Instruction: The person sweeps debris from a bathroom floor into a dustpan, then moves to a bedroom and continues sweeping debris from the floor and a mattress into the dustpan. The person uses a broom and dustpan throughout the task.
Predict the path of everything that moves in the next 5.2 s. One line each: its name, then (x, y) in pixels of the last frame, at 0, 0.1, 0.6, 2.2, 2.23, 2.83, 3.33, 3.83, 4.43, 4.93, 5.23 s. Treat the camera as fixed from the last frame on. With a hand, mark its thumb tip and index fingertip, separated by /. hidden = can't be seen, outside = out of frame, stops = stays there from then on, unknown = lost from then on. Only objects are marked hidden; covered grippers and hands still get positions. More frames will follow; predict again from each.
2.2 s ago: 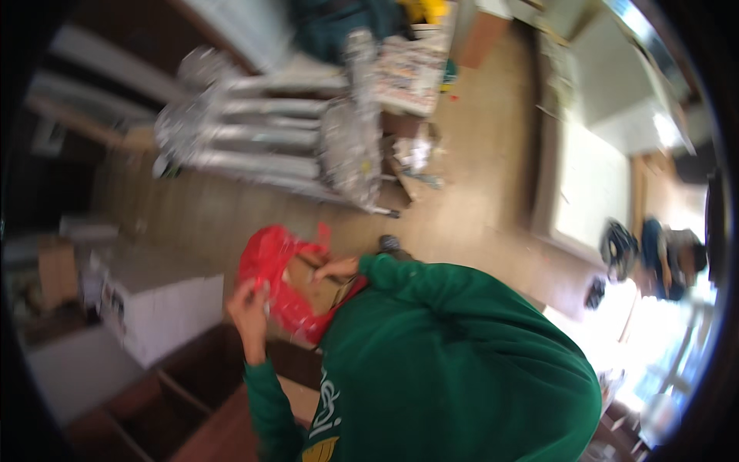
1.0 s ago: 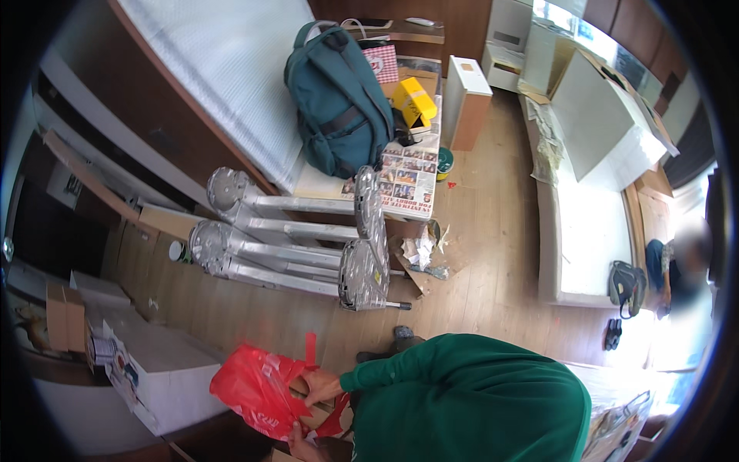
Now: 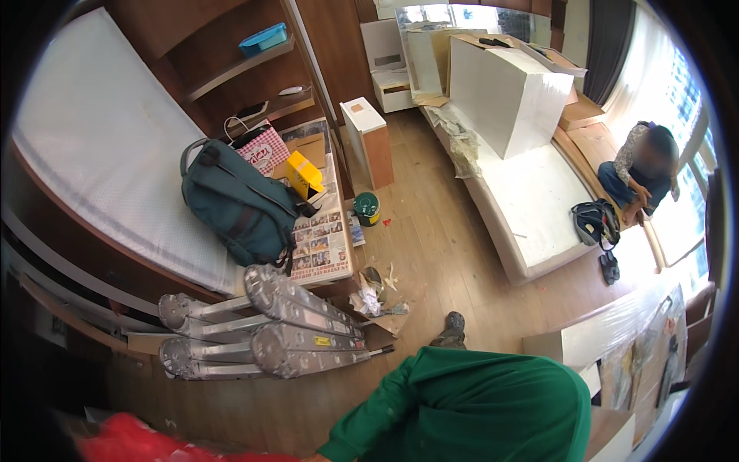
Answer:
red plastic bag with cardboard boxes: (156, 445) (145, 444) (312, 246) (377, 84) (376, 81) (370, 80) (374, 85) (369, 79) (353, 79) (345, 83) (347, 83)
left hand: (236, 426)/(231, 421) (243, 417)/(236, 411) (345, 279)/(328, 268) (394, 171)/(392, 168) (399, 176)/(398, 173) (408, 224)/(404, 237) (419, 164)/(421, 161) (381, 128)/(379, 130) (315, 55)/(312, 52) (299, 57)/(296, 56) (299, 57)/(296, 55)
right hand: outside outside (446, 262)/(436, 274) (399, 75)/(395, 85) (397, 73)/(393, 83) (387, 69)/(384, 81) (392, 77)/(390, 83) (382, 72)/(379, 77) (365, 74)/(363, 79) (356, 78)/(355, 84) (357, 78)/(357, 83)

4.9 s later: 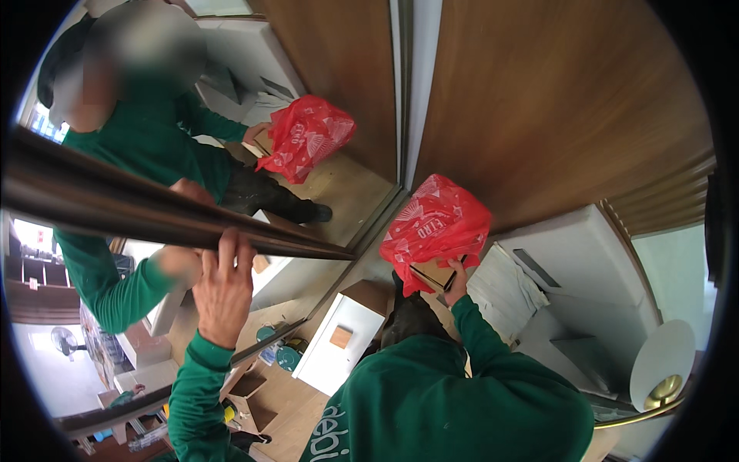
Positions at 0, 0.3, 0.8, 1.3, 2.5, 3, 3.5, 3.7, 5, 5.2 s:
red plastic bag with cardboard boxes: (434, 233) (437, 231) (458, 254) (455, 238) (461, 208) (424, 199) (380, 177) (355, 156) (395, 175) (395, 175)
mirrored sliding wardrobe door: (266, 127) (266, 127) (266, 127) (266, 127) (266, 141) (225, 198) (253, 223) (262, 214) (303, 174) (311, 196)
left hand: (244, 257)/(240, 236) (244, 259)/(239, 241) (246, 255)/(243, 239) (358, 171)/(363, 150) (339, 97)/(344, 95) (255, 187)/(271, 164) (224, 202)/(232, 190) (220, 196)/(225, 188) (325, 223)/(337, 206) (333, 346)/(334, 338)
right hand: (451, 260)/(446, 254) (453, 264)/(449, 257) (465, 287)/(460, 281) (450, 275)/(446, 270) (453, 250)/(457, 243) (427, 236)/(439, 224) (392, 216)/(408, 206) (370, 197)/(386, 192) (415, 296)/(415, 296) (416, 318)/(420, 318)

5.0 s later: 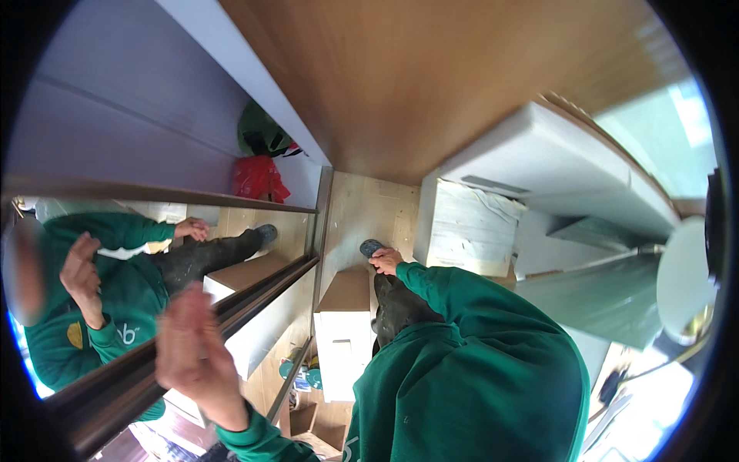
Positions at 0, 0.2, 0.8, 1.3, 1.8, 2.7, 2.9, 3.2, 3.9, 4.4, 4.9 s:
mirrored sliding wardrobe door: (173, 260) (234, 283) stops
left hand: (204, 308)/(197, 290) (315, 377)/(311, 370) (352, 419)/(353, 422) (400, 424)/(400, 418) (455, 420)/(455, 414) (393, 441)/(389, 436) (399, 436)/(396, 432) (416, 432)/(418, 429) (401, 455)/(399, 453) (406, 459)/(402, 457) (408, 456)/(406, 453)
right hand: (373, 263)/(374, 261) (388, 280)/(392, 276) (438, 314)/(438, 312) (416, 274)/(417, 269) (350, 339)/(327, 322) (375, 304)/(376, 294) (391, 317)/(395, 311) (395, 342)/(400, 336) (378, 398)/(379, 392) (376, 398)/(378, 391) (365, 406)/(367, 402)

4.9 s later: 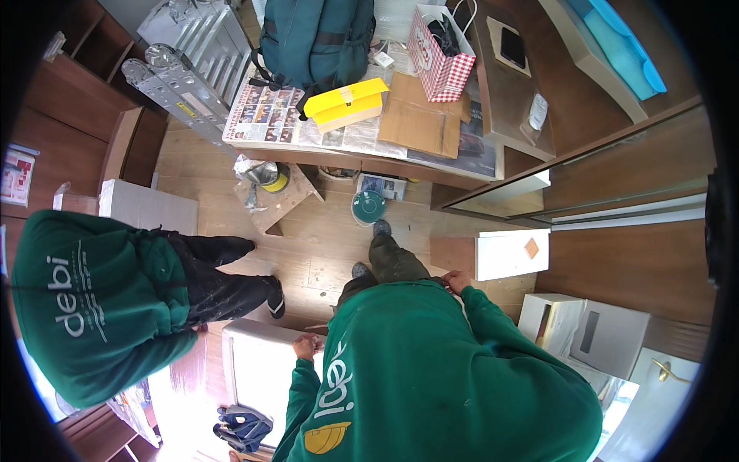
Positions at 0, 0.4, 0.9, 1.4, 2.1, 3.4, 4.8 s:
white drawer with brown sides: (500, 254) (500, 254) (500, 254) (494, 253) (499, 254) (496, 254) (485, 254)
left hand: (310, 339)/(314, 334) (308, 342)/(312, 336) (354, 287)/(363, 286) (461, 239)/(454, 244) (464, 239)/(460, 230) (459, 229)/(452, 231) (452, 220)/(448, 228)
right hand: (443, 277)/(442, 279) (435, 273)/(435, 275) (493, 289)/(491, 292) (537, 267)/(533, 271) (538, 265)/(529, 267) (541, 264)/(532, 265) (534, 268)/(527, 272)

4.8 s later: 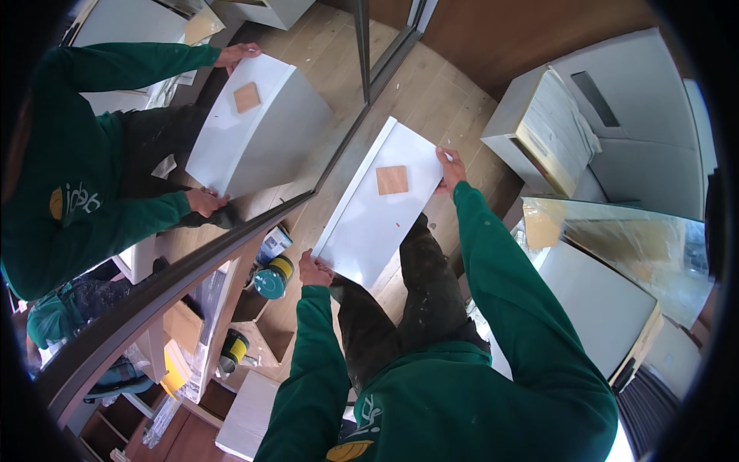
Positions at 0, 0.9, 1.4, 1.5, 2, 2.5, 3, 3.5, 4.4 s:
white drawer with brown sides: (378, 202) (318, 263) (315, 263) (299, 261) stops
left hand: (306, 248)/(312, 261) (253, 296)/(257, 308) (250, 308)/(259, 319) (260, 317)/(263, 328) (351, 290)/(351, 293) (417, 174)/(424, 174) (473, 88)/(470, 94) (537, 237)/(532, 235) (437, 368)/(438, 367)
right hand: (437, 148)/(440, 151) (369, 234)/(375, 231) (367, 239)/(373, 234) (382, 244)/(385, 239) (499, 251)/(496, 251) (509, 280)/(503, 278) (439, 310)/(431, 306) (382, 325)/(379, 318) (300, 359)/(299, 350)

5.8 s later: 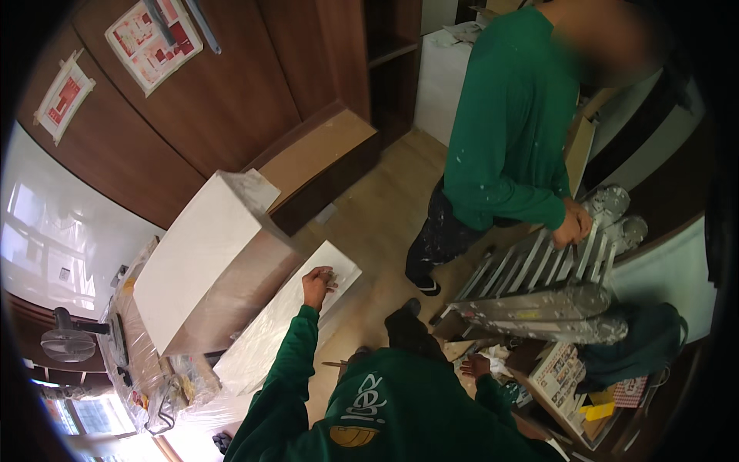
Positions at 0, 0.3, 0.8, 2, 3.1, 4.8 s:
left hand: (327, 277)/(331, 271) (325, 269)/(329, 269) (368, 187)/(373, 188) (443, 39)/(447, 40) (529, 62)/(531, 64) (546, 56)/(547, 56)
right hand: (469, 357)/(467, 357) (455, 267)/(451, 264) (421, 203)/(415, 193) (485, 135)/(483, 139) (555, 168)/(553, 172) (570, 88)/(569, 92)

